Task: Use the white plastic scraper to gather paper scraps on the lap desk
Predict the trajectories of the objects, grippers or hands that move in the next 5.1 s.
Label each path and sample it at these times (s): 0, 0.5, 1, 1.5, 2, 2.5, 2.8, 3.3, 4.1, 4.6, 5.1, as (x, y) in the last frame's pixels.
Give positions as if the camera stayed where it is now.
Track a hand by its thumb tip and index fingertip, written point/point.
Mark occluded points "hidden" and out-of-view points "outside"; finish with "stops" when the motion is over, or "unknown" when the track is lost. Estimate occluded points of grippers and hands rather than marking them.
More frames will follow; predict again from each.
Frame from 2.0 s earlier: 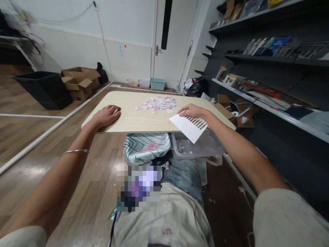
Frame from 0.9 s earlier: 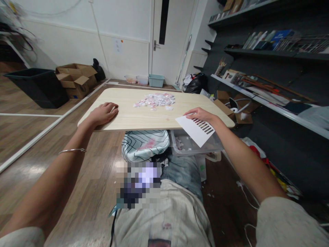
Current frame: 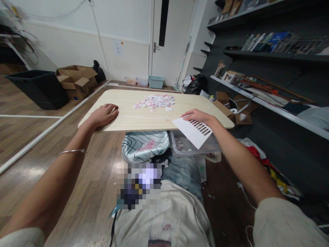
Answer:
white slotted plastic scraper: (194, 131) (192, 131) (190, 130) (182, 129) (181, 131) (176, 131) (177, 132) (174, 131) (177, 133) (177, 132) (197, 131)
right hand: (182, 121)/(180, 119) (181, 120)/(180, 119) (178, 120)/(177, 118) (169, 120)/(169, 118) (168, 121)/(166, 119) (165, 120)/(162, 119) (165, 123)/(162, 121) (162, 122)/(160, 120) (165, 123)/(162, 122) (166, 121)/(162, 120) (183, 120)/(181, 118)

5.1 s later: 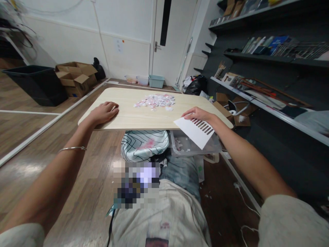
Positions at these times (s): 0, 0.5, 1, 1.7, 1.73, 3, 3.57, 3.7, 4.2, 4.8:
white slotted plastic scraper: (196, 131) (181, 125) (177, 131) (177, 118) (176, 118) (165, 116) (165, 116) (164, 115) (165, 117) (189, 108)
right hand: (183, 120)/(181, 118) (169, 116)/(168, 114) (164, 122)/(161, 121) (171, 104)/(174, 107) (171, 104)/(173, 107) (170, 100)/(173, 109) stops

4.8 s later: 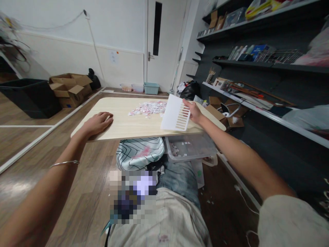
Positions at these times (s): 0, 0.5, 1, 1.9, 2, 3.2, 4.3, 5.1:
white slotted plastic scraper: (182, 114) (200, 105) (193, 120) (187, 117) (188, 117) (187, 115) (179, 112) (180, 116)

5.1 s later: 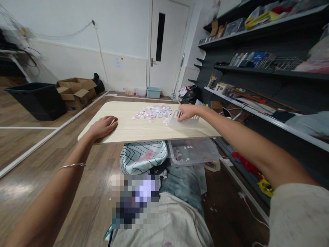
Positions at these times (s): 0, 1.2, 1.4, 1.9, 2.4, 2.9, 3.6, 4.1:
white slotted plastic scraper: (184, 120) (177, 128) (167, 129) (150, 131) (193, 124) stops
right hand: (180, 121)/(180, 119) (169, 128)/(169, 122) (160, 129)/(159, 122) (143, 134)/(142, 129) (182, 127)/(186, 120) (183, 129)/(186, 124) (184, 125)/(184, 121) (182, 121)/(184, 119)

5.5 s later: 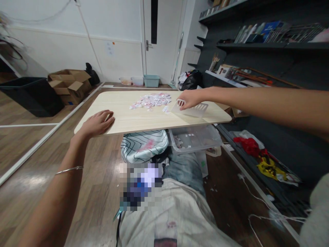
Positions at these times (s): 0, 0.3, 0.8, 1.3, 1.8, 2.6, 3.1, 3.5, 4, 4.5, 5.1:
right hand: (177, 109)/(181, 105) (177, 108)/(177, 104) (183, 113)/(184, 109) (190, 113)/(191, 110) (181, 113)/(182, 111) (175, 111)/(182, 110) (175, 113)/(181, 111) (178, 115)/(181, 113) (179, 115)/(181, 114) (181, 114)/(183, 112) (188, 117)/(189, 117)

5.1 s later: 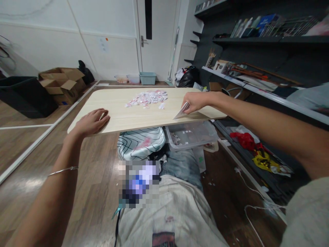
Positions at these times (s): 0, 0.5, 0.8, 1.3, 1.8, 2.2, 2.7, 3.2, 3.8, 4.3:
white slotted plastic scraper: (184, 110) (187, 109) (187, 110) (192, 109) (191, 109) (192, 109) (191, 109) (190, 108) (184, 104) (184, 104)
right hand: (184, 113)/(186, 114) (185, 112)/(187, 112) (183, 112)/(186, 112) (176, 108)/(184, 108) (177, 109)/(184, 107) (179, 106)/(186, 106) (178, 111)/(184, 105) (178, 109)/(184, 104) (173, 104)/(179, 100) (170, 107)/(178, 102)

